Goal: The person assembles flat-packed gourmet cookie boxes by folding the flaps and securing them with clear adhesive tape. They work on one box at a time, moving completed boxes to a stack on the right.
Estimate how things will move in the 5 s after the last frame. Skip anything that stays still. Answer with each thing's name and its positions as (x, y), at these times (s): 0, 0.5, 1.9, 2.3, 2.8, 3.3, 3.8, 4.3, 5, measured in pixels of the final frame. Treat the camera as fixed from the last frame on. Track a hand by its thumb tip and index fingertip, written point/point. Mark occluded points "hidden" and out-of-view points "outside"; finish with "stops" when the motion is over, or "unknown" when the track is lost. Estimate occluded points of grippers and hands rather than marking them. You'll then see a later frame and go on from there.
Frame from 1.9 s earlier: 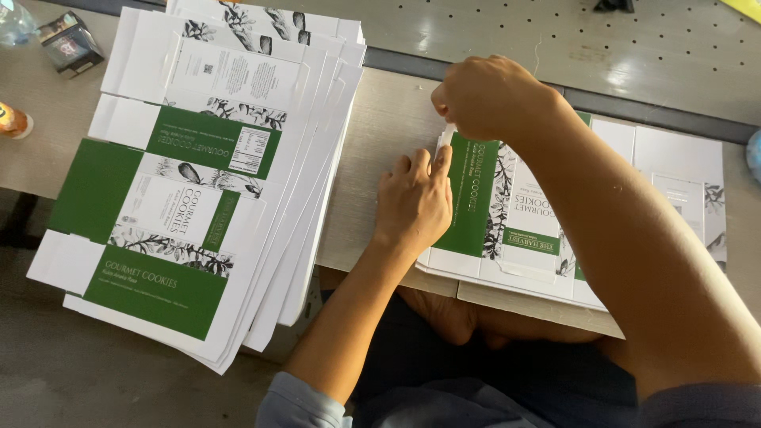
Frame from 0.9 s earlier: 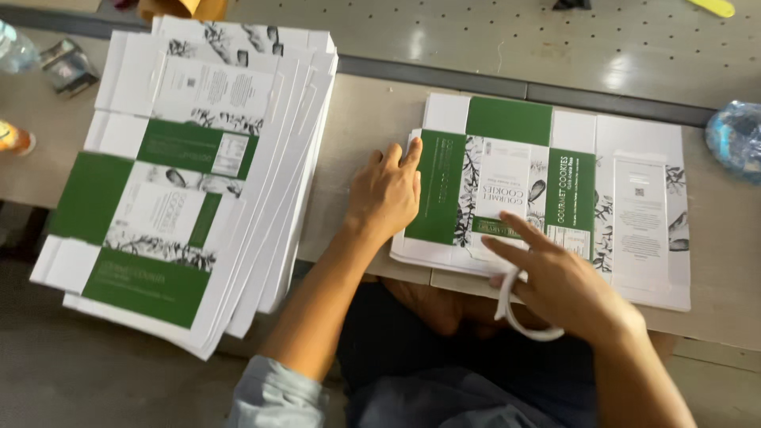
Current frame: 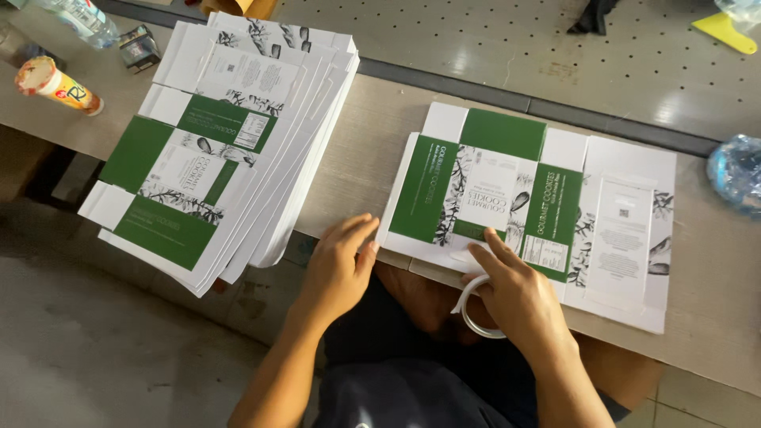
white tape roll: (489, 307) (501, 327) (494, 310) (477, 318) (483, 294) (485, 295) (519, 303) stops
flat green and white cookie box: (521, 212) (532, 208) (201, 150) stops
left hand: (373, 244)/(375, 221) (408, 231)/(411, 204) (463, 303)/(465, 290) (445, 284)/(447, 286) (433, 241)/(437, 239) (444, 246)/(439, 242) (444, 246)/(438, 243) (445, 245)/(438, 242) (474, 262)/(472, 253)
right hand: (489, 289)/(472, 248) (516, 313)/(491, 288) (503, 319)/(498, 302) (484, 312)/(475, 297) (481, 259)/(473, 258) (480, 257)/(475, 257) (510, 277)/(483, 268) (515, 280)/(483, 269) (520, 280)/(510, 262)

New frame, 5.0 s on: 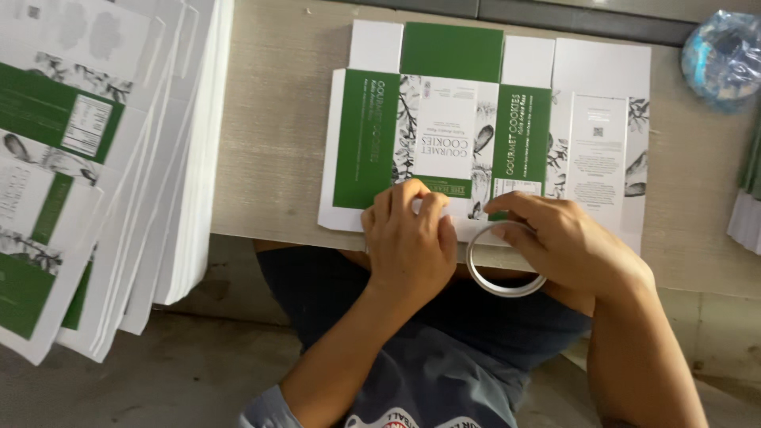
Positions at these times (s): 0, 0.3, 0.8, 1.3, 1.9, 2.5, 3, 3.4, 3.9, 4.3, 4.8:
white tape roll: (507, 258) (512, 266) (587, 306) (625, 279) (642, 268) (654, 276) (659, 278) (674, 273) (665, 183) (641, 118) (638, 123)
left hand: (444, 221)/(441, 212) (459, 219)/(442, 207) (465, 220)/(447, 206) (553, 226)/(561, 217) (565, 228)/(560, 212) (566, 229)/(563, 211) (606, 230)/(617, 206) (620, 236)/(616, 194) (583, 141)/(579, 134) (559, 69)/(564, 65) (570, 71)/(571, 66)
right hand: (499, 231)/(484, 210) (515, 236)/(496, 223) (586, 279)/(560, 256) (617, 241)/(600, 237) (633, 242)/(607, 234) (651, 244)/(604, 239) (660, 249)/(622, 239) (679, 247)/(652, 241) (685, 160)/(662, 145) (630, 82)/(610, 84) (624, 88)/(602, 92)

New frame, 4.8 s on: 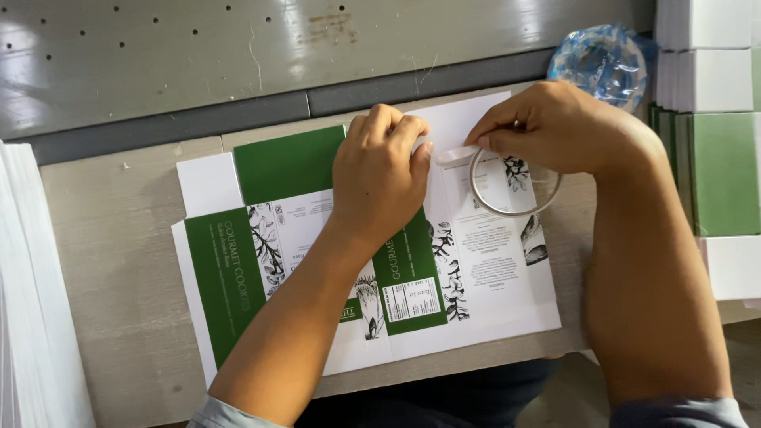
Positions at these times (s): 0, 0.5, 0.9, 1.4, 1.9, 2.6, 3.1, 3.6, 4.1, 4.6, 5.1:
white tape roll: (515, 174) (518, 168) (548, 165) (552, 167) (553, 168) (545, 167) (554, 172) (592, 134) (442, 219) (239, 343) (224, 339)
left hand: (420, 144)/(419, 138) (436, 151)/(420, 135) (434, 149)/(420, 134) (434, 151)/(418, 136) (438, 150)/(422, 135) (482, 148)/(460, 118) (497, 139)/(461, 116) (465, 141)/(451, 116) (183, 408)/(191, 413) (205, 427)/(202, 409) (210, 427)/(204, 408)
right hand: (487, 140)/(470, 145) (495, 134)/(469, 132) (528, 134)/(489, 146) (544, 132)/(496, 149) (550, 130)/(495, 147) (547, 122)/(515, 122) (569, 122)/(537, 131) (631, 93)/(595, 77) (436, 198)/(417, 193) (209, 354)/(220, 349) (193, 359)/(210, 354)

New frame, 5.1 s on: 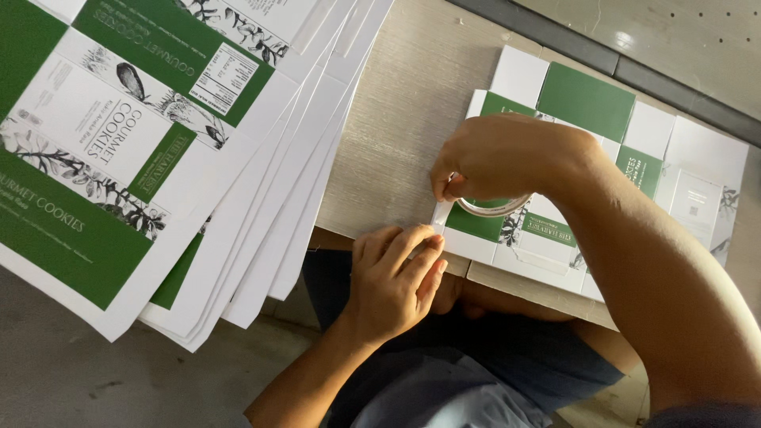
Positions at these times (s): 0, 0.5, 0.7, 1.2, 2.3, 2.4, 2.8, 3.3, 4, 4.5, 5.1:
white tape roll: (490, 194) (491, 197) (491, 195) (488, 195) (517, 154) (527, 130) (519, 98) (515, 101) (504, 98) (524, 92) (513, 82)
left hand: (445, 258)/(444, 240) (446, 258)/(445, 239) (448, 257)/(445, 238) (446, 258)/(446, 238) (444, 254)/(445, 244) (444, 255)/(446, 243) (444, 256)/(444, 248) (442, 255)/(443, 251) (461, 177)/(464, 155) (459, 152)/(471, 110) (461, 149)/(459, 140)
right hand: (448, 196)/(445, 203) (449, 198)/(445, 206) (448, 198)/(446, 206) (448, 194)/(449, 205) (480, 158)/(473, 157) (495, 131)/(487, 136) (486, 100)/(494, 102) (479, 104)/(493, 104) (473, 99)/(485, 101) (520, 67)/(484, 81) (539, 46)/(550, 21)

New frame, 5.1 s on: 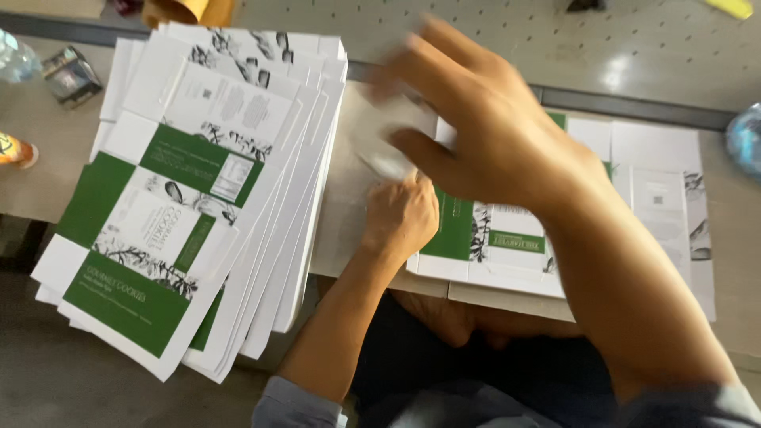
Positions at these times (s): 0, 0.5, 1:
white tape roll: (390, 143) (546, 305) (545, 302)
left hand: (426, 188)/(423, 182) (428, 192)/(427, 160) (425, 292)/(417, 260)
right hand: (401, 117)/(394, 104) (505, 284)/(501, 237) (503, 282)/(501, 235)

